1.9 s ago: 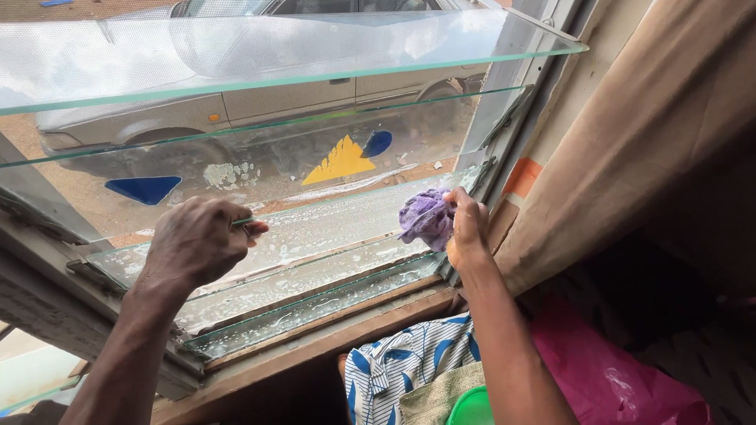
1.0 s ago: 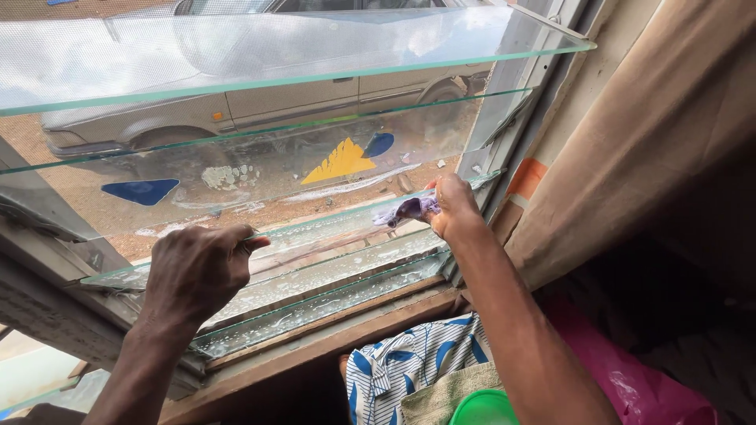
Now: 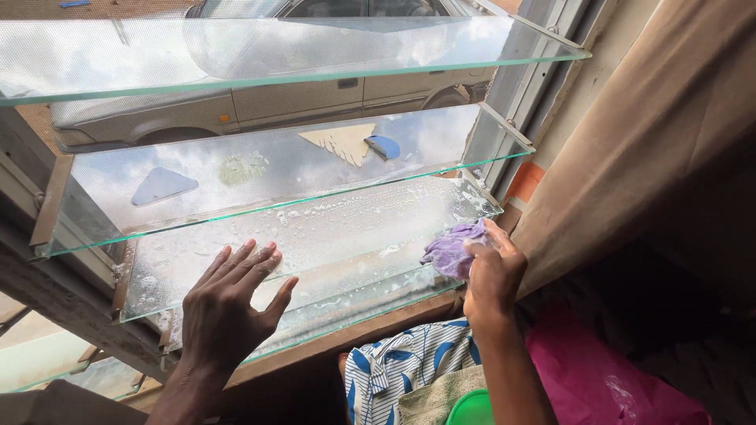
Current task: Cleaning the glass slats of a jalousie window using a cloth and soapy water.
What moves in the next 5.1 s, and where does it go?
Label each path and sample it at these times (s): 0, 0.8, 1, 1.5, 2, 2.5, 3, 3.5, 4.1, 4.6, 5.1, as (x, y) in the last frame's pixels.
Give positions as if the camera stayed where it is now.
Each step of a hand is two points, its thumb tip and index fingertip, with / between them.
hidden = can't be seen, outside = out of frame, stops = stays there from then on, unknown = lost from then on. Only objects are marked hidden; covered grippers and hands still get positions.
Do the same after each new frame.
purple cloth: (455, 249) (382, 211) (410, 194) (390, 190) (250, 225) (333, 210) (162, 256) (412, 243) (446, 231) (329, 225) (431, 202)
left hand: (289, 280)/(278, 255) (273, 294)/(261, 252) (258, 302)/(244, 255) (227, 312)/(206, 276) (206, 317)/(200, 286) (186, 317)/(184, 289) (120, 298)/(131, 271) (290, 262)/(275, 228) (304, 246)/(287, 209) (307, 240)/(288, 208) (314, 233)/(267, 222)
right hand: (469, 245)/(481, 218) (363, 222)/(355, 198) (389, 197)/(404, 179) (386, 188)/(395, 202) (244, 224)/(256, 228) (312, 218)/(330, 192) (158, 325)/(154, 304) (435, 268)/(398, 223) (478, 239)/(459, 205) (368, 229)/(342, 207) (454, 205)/(438, 179)

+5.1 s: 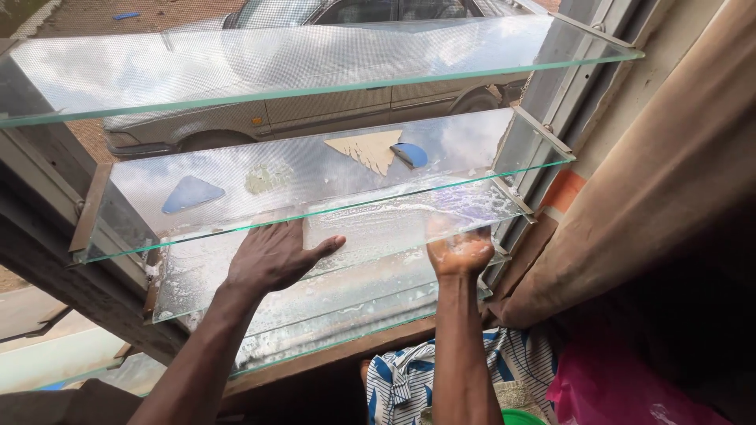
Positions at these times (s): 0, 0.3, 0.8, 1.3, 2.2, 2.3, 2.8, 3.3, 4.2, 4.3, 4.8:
purple cloth: (463, 209) (459, 233) (396, 220) (352, 230) (382, 228) (443, 217) (503, 225) (500, 235) (398, 216) (343, 232) (343, 227)
left hand: (342, 239)/(297, 226) (344, 244)/(302, 205) (346, 242)/(306, 207) (347, 238)/(305, 202) (340, 234)/(304, 201) (341, 233)/(303, 201) (338, 236)/(304, 206) (341, 236)/(308, 204) (340, 234)/(307, 203) (340, 234)/(306, 201) (334, 233)/(302, 200)
right hand: (488, 212)/(472, 185) (490, 237)/(475, 214) (433, 216)/(410, 192) (378, 224)/(349, 206) (422, 223)/(381, 203) (473, 216)/(445, 188) (558, 236)/(518, 203) (547, 238)/(507, 202) (430, 218)/(397, 195) (383, 233)/(346, 217) (380, 229)/(349, 205)

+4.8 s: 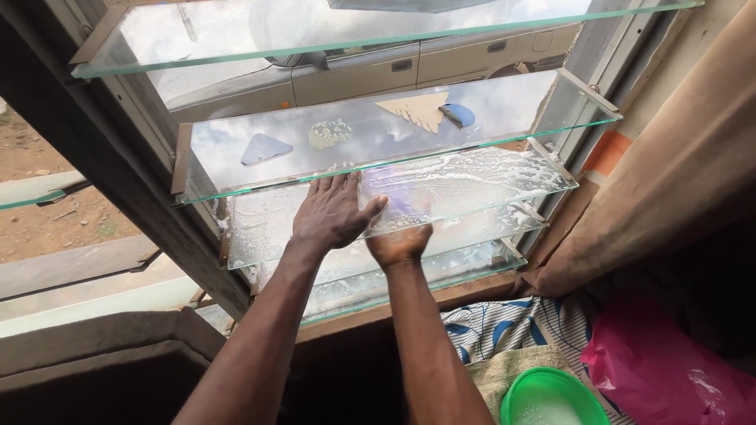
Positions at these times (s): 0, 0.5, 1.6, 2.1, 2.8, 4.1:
purple cloth: (390, 195) (399, 220) (306, 259) (272, 235) (416, 229) (327, 205)
left hand: (384, 198)/(350, 169) (332, 233)/(297, 199) (293, 230)/(299, 215) (293, 231)/(296, 210) (298, 231)/(287, 208) (273, 229)/(271, 213)
right hand: (425, 196)/(395, 174) (446, 218)/(399, 191) (320, 230)/(271, 211) (315, 224)/(282, 206) (469, 219)/(418, 203) (297, 232)/(310, 195)

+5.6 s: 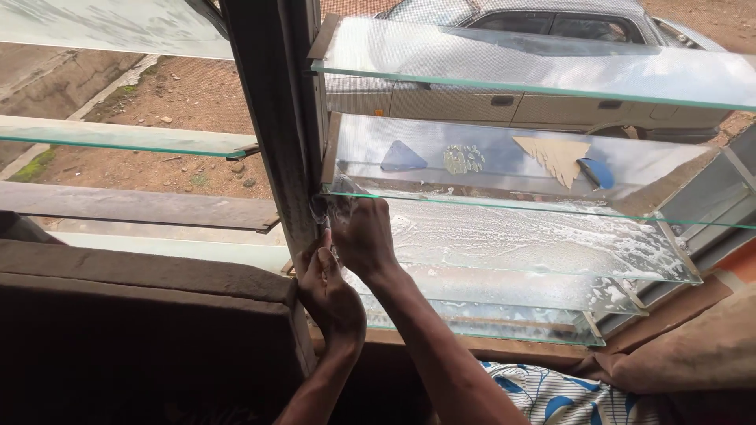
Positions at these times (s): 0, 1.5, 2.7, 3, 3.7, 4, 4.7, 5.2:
purple cloth: (328, 207) (337, 223) (440, 245) (454, 225) (435, 202) (631, 242) (667, 232) (560, 259)
left hand: (321, 249)/(330, 231) (325, 250)/(338, 236) (376, 213)/(376, 211) (367, 200)/(373, 198) (363, 220)/(367, 210) (430, 240)/(427, 227) (490, 267)/(495, 220) (535, 287)/(505, 234)
right hand: (326, 209)/(325, 205) (342, 233)/(335, 233) (490, 225)/(486, 244) (529, 203)/(520, 207) (414, 229)/(416, 202) (582, 239)/(609, 222) (621, 234)/(657, 225) (583, 284)/(552, 242)

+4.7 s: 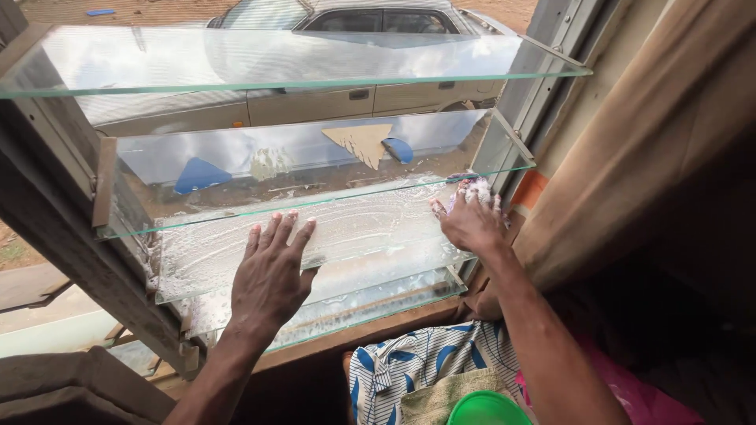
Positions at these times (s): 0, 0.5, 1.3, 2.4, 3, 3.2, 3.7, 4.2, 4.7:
purple cloth: (469, 192) (374, 243) (462, 280) outside outside outside outside outside (476, 423)
left hand: (320, 268)/(313, 221) (363, 275)/(330, 231) (383, 229)/(395, 243) (485, 398)/(475, 396) (482, 403)/(479, 400) (478, 399)/(476, 398) (483, 415)/(483, 415) outside/(488, 406) (470, 407)/(487, 401)
right hand: (435, 204)/(464, 188) (398, 260)/(364, 229) (524, 289)/(509, 287) outside outside/(466, 421) outside outside/(497, 424) outside outside

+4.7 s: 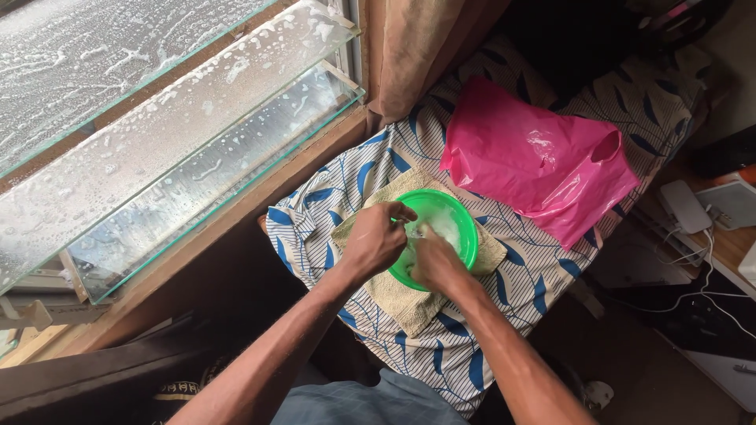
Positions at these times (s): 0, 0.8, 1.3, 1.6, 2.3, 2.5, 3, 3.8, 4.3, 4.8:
purple cloth: (418, 236) (428, 236) (436, 233) (441, 223) (433, 228) (432, 233) (445, 242) (446, 245) (282, 97) outside
left hand: (397, 225)/(414, 213) (425, 239)/(418, 222) (420, 228)/(417, 222) (438, 232)/(425, 229) (400, 225)/(397, 222) (404, 227)/(401, 225) (441, 242)/(429, 233) (399, 217)/(395, 214) (216, 77)/(262, 91) outside
right hand: (416, 265)/(415, 242) (429, 234)/(430, 221) (443, 228)/(439, 213) (450, 229)/(439, 211) (431, 236)/(422, 219) (436, 225)/(430, 209) (468, 223)/(441, 213) (440, 239)/(446, 211) (264, 78)/(256, 30) outside

